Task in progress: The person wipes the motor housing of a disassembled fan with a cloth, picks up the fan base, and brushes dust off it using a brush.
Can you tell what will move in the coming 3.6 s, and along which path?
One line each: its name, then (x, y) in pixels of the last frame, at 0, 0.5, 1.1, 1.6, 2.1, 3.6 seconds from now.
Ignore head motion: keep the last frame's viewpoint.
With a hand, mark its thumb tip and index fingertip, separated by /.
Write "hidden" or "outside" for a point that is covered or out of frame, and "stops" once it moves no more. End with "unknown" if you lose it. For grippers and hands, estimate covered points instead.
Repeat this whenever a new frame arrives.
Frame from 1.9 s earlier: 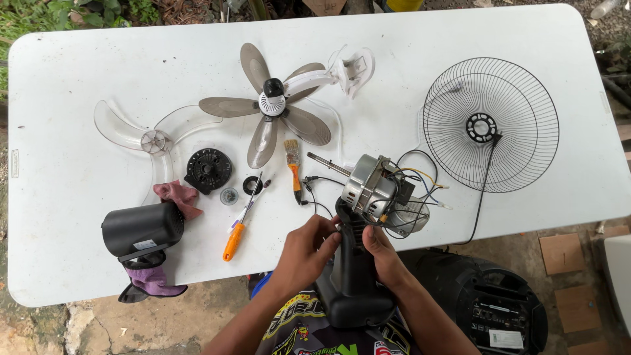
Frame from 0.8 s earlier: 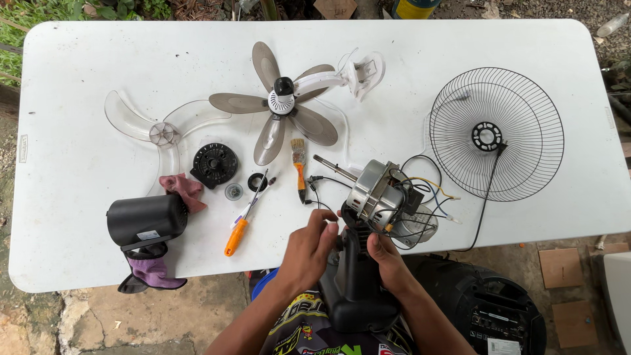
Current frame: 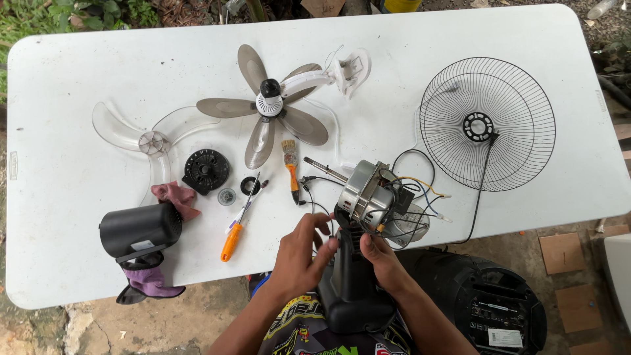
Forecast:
silver fan motor with wires: (374, 195) (356, 198) (358, 198) (366, 198) (361, 197) (342, 191)
black fan base: (354, 286) (349, 289) (348, 285) (353, 288) (350, 288) (341, 280)
left hand: (333, 240)/(329, 220) (332, 239)/(331, 221) (332, 234)/(331, 220) (333, 243)/(331, 230) (333, 251)/(332, 235) (313, 230)/(316, 231)
right hand: (367, 234)/(341, 221) (354, 236)/(337, 227) (354, 235)/(337, 230) (360, 234)/(340, 227) (355, 235)/(334, 232) (342, 232)/(326, 232)

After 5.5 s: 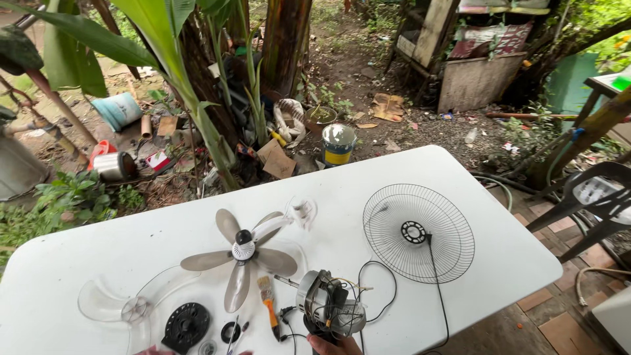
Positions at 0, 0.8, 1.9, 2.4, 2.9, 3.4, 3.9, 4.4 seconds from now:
silver fan motor with wires: (325, 301) (335, 305) (334, 284) (341, 289) (338, 297) (356, 296) (365, 307) (373, 313)
black fan base: hidden outside (321, 352) (325, 353) outside outside outside outside
left hand: (275, 341)/(266, 329) outside/(303, 328) outside/(300, 310) outside/(301, 313) outside/(302, 315) outside/(331, 353) outside outside
right hand: (313, 336)/(314, 322) (315, 349)/(316, 332) (317, 334)/(316, 322) (325, 344)/(323, 325) (318, 350)/(316, 321) (333, 339)/(328, 315) outside/(333, 323) outside/(338, 319)

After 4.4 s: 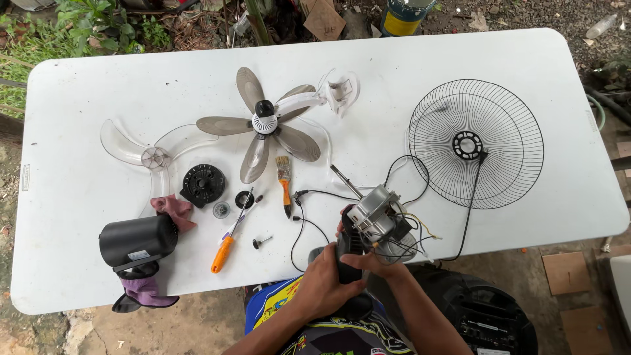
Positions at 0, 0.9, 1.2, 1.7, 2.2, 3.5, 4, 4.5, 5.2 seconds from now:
silver fan motor with wires: (380, 217) (370, 205) (353, 212) (317, 194) (327, 202) (359, 215) (396, 191) (407, 208) (340, 184)
black fan base: (350, 271) (344, 273) (337, 288) (325, 306) (326, 306) (333, 283) (350, 268) (328, 269) (328, 287)
left hand: (362, 285)/(338, 247) (354, 291)/(335, 255) (340, 297)/(332, 257) (300, 305)/(326, 263) (301, 315)/(326, 256) (347, 280)/(320, 255) (363, 288)/(333, 247) (359, 289)/(334, 245) (344, 218)/(318, 180)
right hand: (341, 253)/(344, 214) (362, 216)/(346, 213) (347, 229)/(342, 209) (333, 232)/(335, 207) (345, 247)/(342, 213) (325, 251)/(321, 209) (368, 233)/(359, 195) (361, 250)/(350, 201) (307, 255)/(315, 230)

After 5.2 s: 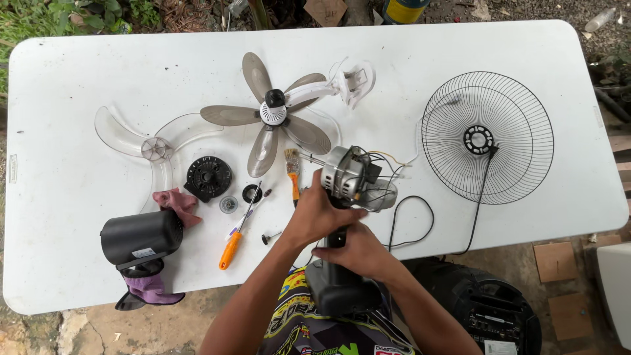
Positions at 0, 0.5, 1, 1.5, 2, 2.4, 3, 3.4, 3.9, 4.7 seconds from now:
silver fan motor with wires: (353, 177) (338, 174) (305, 150) (298, 149) (310, 160) (302, 142) (316, 148) (325, 157) (322, 173) (309, 179)
black fan base: (342, 283) (339, 277) (340, 275) (346, 242) (349, 232) (351, 228) (375, 233) (383, 232) (373, 231) (380, 231)
left hand: (359, 213)/(330, 174) (335, 194)/(333, 182) (316, 174)/(315, 169) (317, 170)/(315, 166) (327, 182)/(323, 173) (318, 163)/(313, 159) (329, 169)/(322, 163) (337, 176)/(328, 171) (333, 186)/(320, 184) (321, 187)/(310, 200)
right hand: (320, 251)/(326, 225) (340, 227)/(321, 242) (335, 269)/(328, 219) (365, 252)/(333, 201) (376, 229)/(351, 198) (369, 183)/(355, 197) (382, 201)/(356, 193) (387, 196)/(361, 195) (369, 198)/(358, 182) (361, 207)/(352, 180)

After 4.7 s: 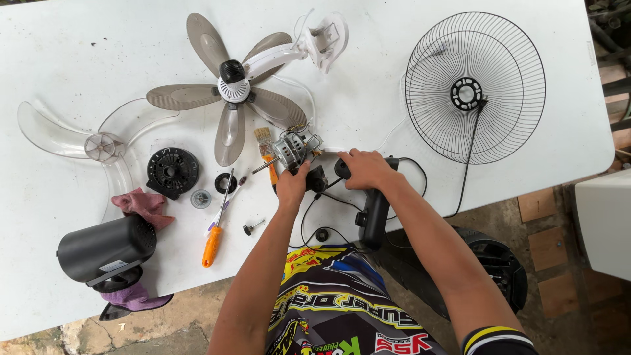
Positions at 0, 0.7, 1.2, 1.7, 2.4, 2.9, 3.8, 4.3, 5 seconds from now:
silver fan motor with wires: (294, 150) (295, 151) (298, 151) (298, 151) (298, 151) (298, 151) (295, 150) (306, 142) (322, 135)
black fan base: (373, 205) (367, 196) (362, 190) (360, 190) (374, 191) (384, 208) stops
left hand: (308, 162)/(297, 175) (306, 191)/(293, 185) (330, 256)/(329, 242) (300, 246)/(299, 240) (371, 234)/(360, 207) (365, 249)/(367, 211) (307, 241)/(301, 234) (285, 237)/(281, 230) (282, 235)/(279, 229)
right hand: (353, 184)/(341, 152) (377, 213)/(380, 206) (370, 203)/(374, 198) (398, 201)/(403, 187) (409, 174)/(405, 168) (400, 210)/(396, 171) (320, 159)/(328, 146) (337, 161)/(333, 162) (341, 166)/(342, 164)

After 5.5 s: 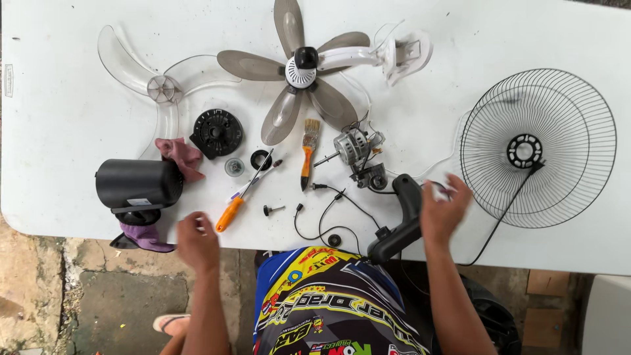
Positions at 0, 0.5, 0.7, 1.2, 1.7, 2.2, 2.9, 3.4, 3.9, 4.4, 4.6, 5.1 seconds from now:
black fan base: (404, 222) (414, 220) (416, 218) (412, 219) (412, 237) (415, 238) (414, 212) (408, 210) (412, 207) stops
orange-handled paintbrush: (309, 152) (309, 152) (307, 147) (285, 161) (336, 195) (347, 202) (361, 197) (376, 186) (360, 170) (381, 157) (383, 159) (393, 153)
left hand: (204, 216)/(202, 215) (300, 181)/(292, 174) (308, 177)/(294, 173) (277, 167)/(273, 159) (341, 193)/(335, 187) (354, 196)/(352, 190) (362, 207)/(360, 197) (376, 197)/(370, 187) (370, 167)/(365, 166) (387, 153)/(383, 154) (390, 156)/(384, 156) (400, 153)/(395, 152)
right hand: (426, 185)/(447, 177) (440, 209)/(435, 209) (436, 211)/(444, 200) (401, 252)/(458, 201) (393, 266)/(446, 230) (396, 270)/(449, 228) (445, 203)/(424, 195) (430, 188)/(449, 174) (421, 186)/(442, 169) (423, 181)/(442, 165) stops

